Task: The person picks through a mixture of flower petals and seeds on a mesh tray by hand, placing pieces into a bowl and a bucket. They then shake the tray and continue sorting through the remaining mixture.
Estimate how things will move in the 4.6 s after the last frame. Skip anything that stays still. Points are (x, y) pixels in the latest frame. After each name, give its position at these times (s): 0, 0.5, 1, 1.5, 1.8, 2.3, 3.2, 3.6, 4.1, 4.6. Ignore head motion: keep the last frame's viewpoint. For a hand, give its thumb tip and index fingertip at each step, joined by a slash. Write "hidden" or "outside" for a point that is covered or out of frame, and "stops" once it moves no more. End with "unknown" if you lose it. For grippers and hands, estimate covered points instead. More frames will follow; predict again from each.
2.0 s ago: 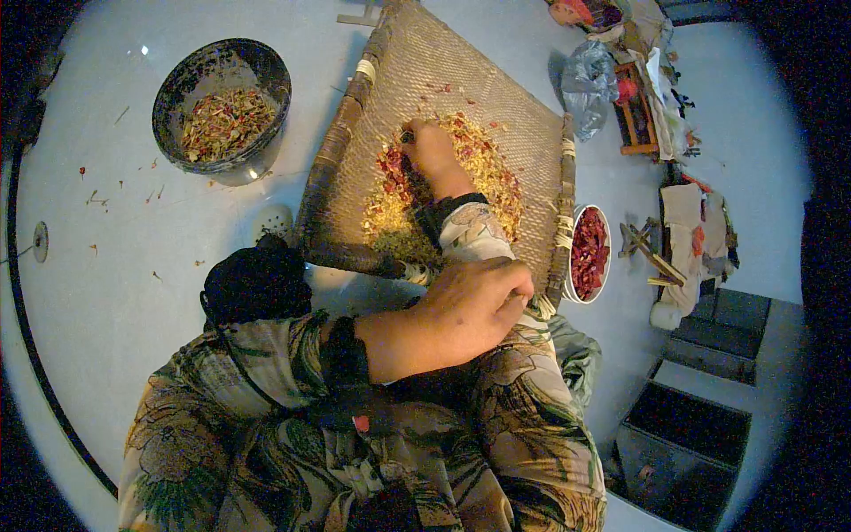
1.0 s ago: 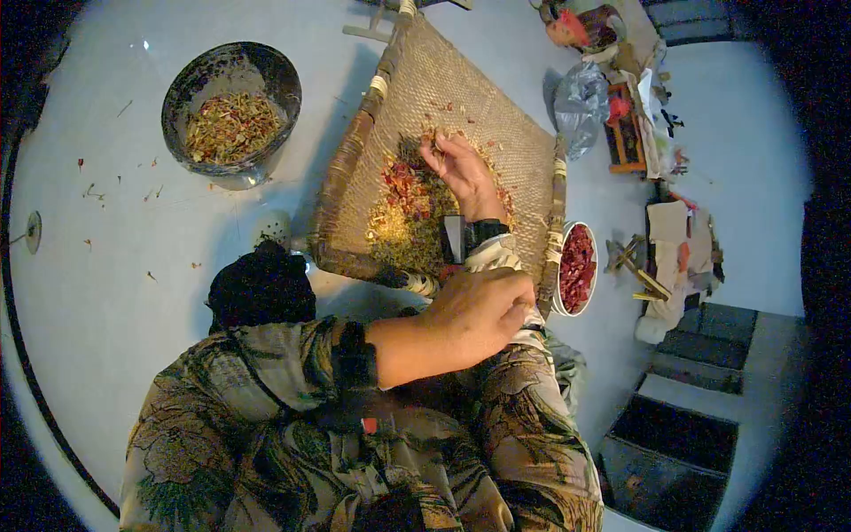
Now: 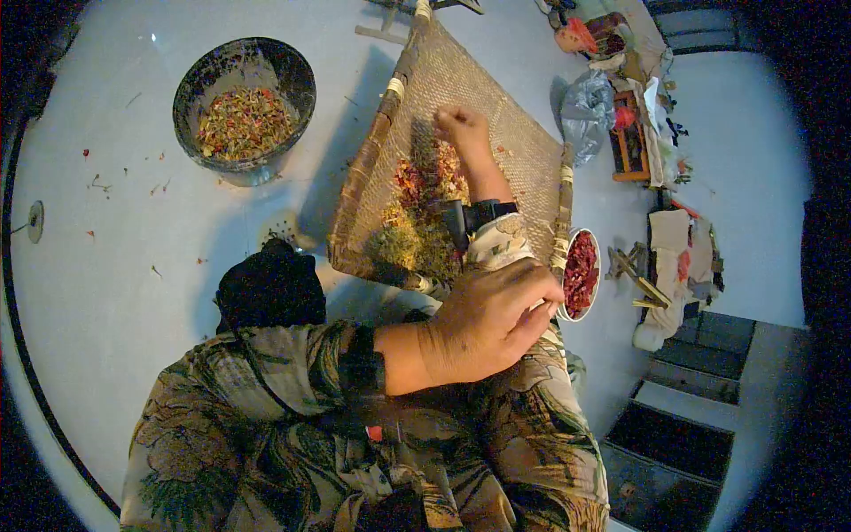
left hand: (548, 309)/(557, 295) (550, 308)/(555, 299) (550, 303)/(554, 290) (547, 304)/(548, 298) (539, 273)/(541, 263) (506, 173)/(502, 168) (442, 117)/(447, 112) (444, 117)/(448, 114) (468, 160)/(464, 157) (471, 199)/(482, 176)
right hand: (437, 115)/(435, 115) (420, 151)/(422, 146) (453, 139)/(453, 138) (456, 141)/(454, 139) (455, 77)/(450, 70) (459, 140)/(459, 133) (463, 186)/(466, 173) (451, 185)/(453, 176) (505, 216)/(506, 209) (515, 244)/(518, 237)

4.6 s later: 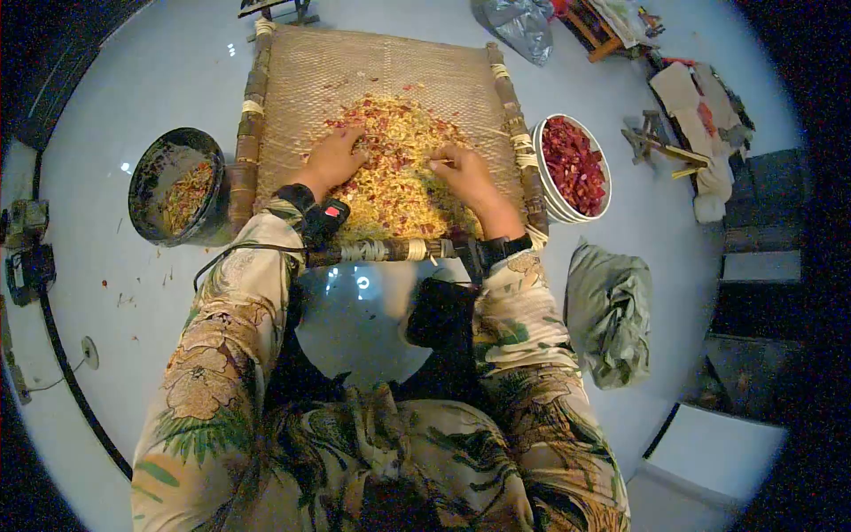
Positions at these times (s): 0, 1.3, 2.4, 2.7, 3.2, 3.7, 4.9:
small bunch of dried stems: hidden hidden (316, 142) (317, 145) (292, 131) (280, 127) (263, 118)
left hand: (366, 150)/(366, 124) (334, 143)/(340, 122) (327, 118)/(330, 129) (321, 117)/(330, 126) (294, 102)/(300, 112) (279, 98)/(289, 106) (263, 93)/(277, 97)
right hand: (432, 167)/(437, 157) (415, 151)/(412, 143) (435, 176)/(438, 165) (408, 185)/(409, 160) (403, 159)/(411, 154) (373, 165)/(377, 151) (349, 152)/(345, 138)

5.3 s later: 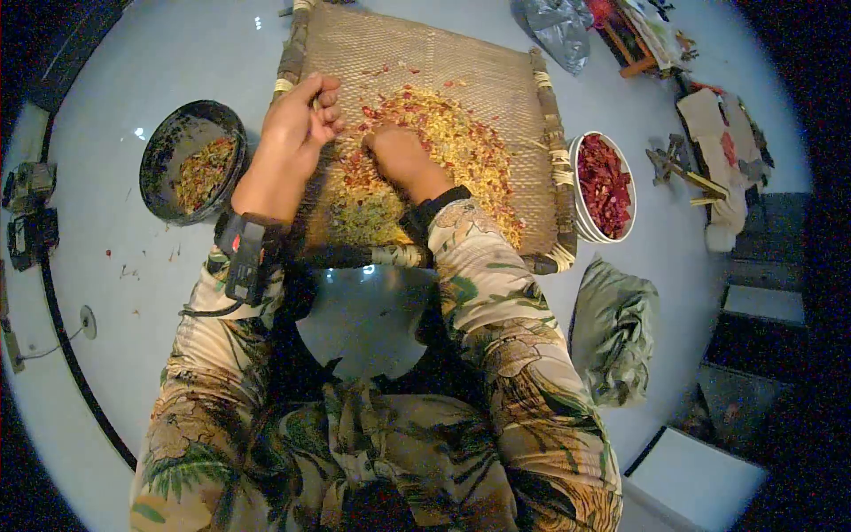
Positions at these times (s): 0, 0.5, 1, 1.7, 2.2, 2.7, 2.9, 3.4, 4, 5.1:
small bunch of dried stems: (316, 104) (343, 127) (345, 135) (338, 106) (332, 97) (331, 92) (329, 92) (317, 100) (311, 111) (322, 117)
left hand: (319, 77)/(333, 85) (347, 102)/(356, 111) (346, 106)/(357, 114) (339, 81)/(351, 88) (332, 72)/(343, 81) (332, 66)/(339, 79) (330, 64)/(339, 75) (316, 75)/(331, 81) (309, 83)/(320, 90) (324, 89)/(334, 97)
right hand: (380, 150)/(378, 147) (408, 110)/(415, 108) (449, 105)/(456, 101) (432, 103)/(443, 94) (376, 107)/(387, 94) (369, 81)/(383, 62) (358, 107)/(362, 85) (418, 121)/(419, 109) (419, 184)/(407, 174) (419, 177)/(420, 164)

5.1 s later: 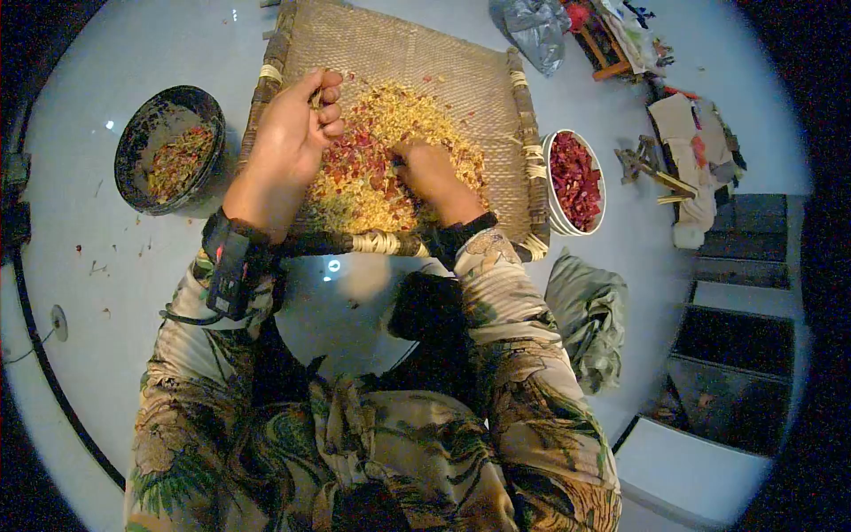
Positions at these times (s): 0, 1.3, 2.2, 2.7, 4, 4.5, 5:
small bunch of dried stems: (316, 100) (321, 104) (345, 125) (308, 102) (312, 99) (318, 106) (316, 109)
left hand: (321, 72)/(329, 80) (326, 75)/(334, 83) (335, 92)/(371, 114) (305, 78)/(315, 88) (310, 72)/(324, 83) (318, 80)/(332, 89) (317, 83)/(331, 92)
right hand: (399, 167)/(400, 154) (411, 128)/(404, 124) (399, 111)/(392, 105) (398, 135)/(401, 128) (400, 139)/(404, 137) (379, 178)/(381, 169) (408, 167)/(416, 164)

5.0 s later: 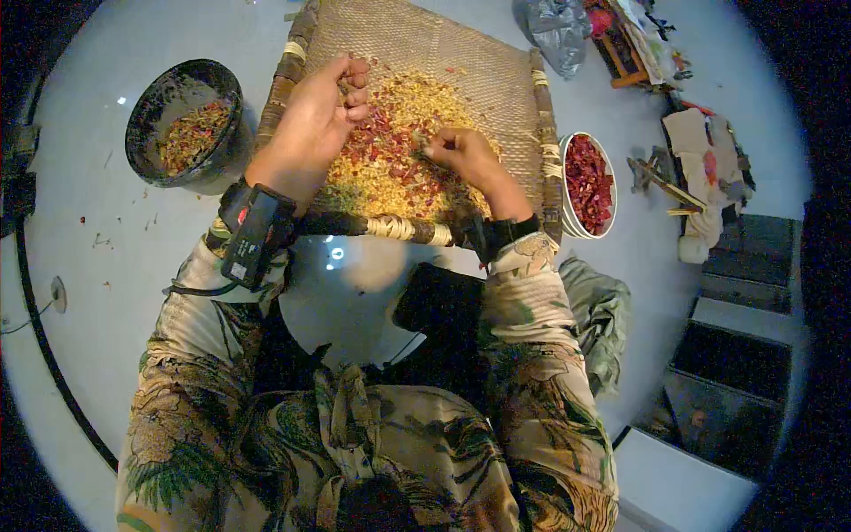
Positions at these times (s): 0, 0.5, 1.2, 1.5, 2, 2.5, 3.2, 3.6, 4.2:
small bunch of dried stems: (344, 85) (350, 94) (351, 107) (364, 123) (397, 158) (398, 157) hidden hidden hidden
left hand: (347, 59)/(361, 69) (352, 65)/(367, 79) (358, 86)/(368, 90) (372, 102)/(381, 111) (397, 121)/(414, 142) (409, 129)/(418, 143) (167, 79)/(186, 91) (201, 66)/(220, 70) (340, 83)/(350, 89)
right hand: (429, 153)/(436, 152) (421, 189)/(422, 178) (434, 162)/(436, 166) (443, 151)/(445, 154) (445, 135)/(442, 136) (451, 125)/(443, 128) (465, 131)/(458, 132) (412, 167)/(408, 156) (437, 144)/(441, 146)

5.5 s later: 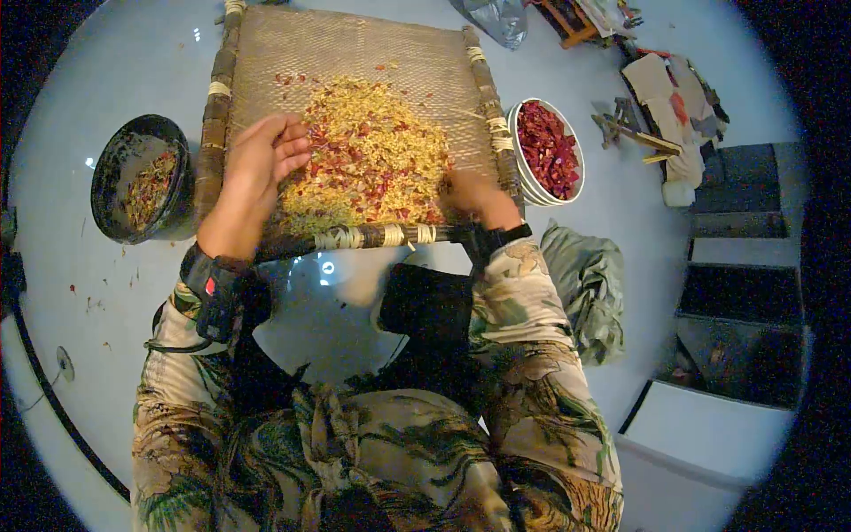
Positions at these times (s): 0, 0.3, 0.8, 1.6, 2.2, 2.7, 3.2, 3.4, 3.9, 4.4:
left hand: (281, 117)/(297, 120) (283, 116)/(301, 119) (286, 113)/(302, 117) (266, 102)/(281, 105) (248, 92)/(267, 95) (238, 80)/(256, 79) (226, 74)/(244, 74) (215, 73)/(235, 73) (212, 73)/(230, 70) (207, 69)/(228, 67)
right hand: (443, 193)/(446, 174) (417, 187)/(420, 171) (398, 192)/(406, 174) (356, 165)/(365, 146) (326, 151)/(334, 133) (297, 164)/(295, 136) (285, 124)/(290, 113) (297, 123)/(308, 112) (273, 154)/(270, 143) (294, 140)/(293, 110)

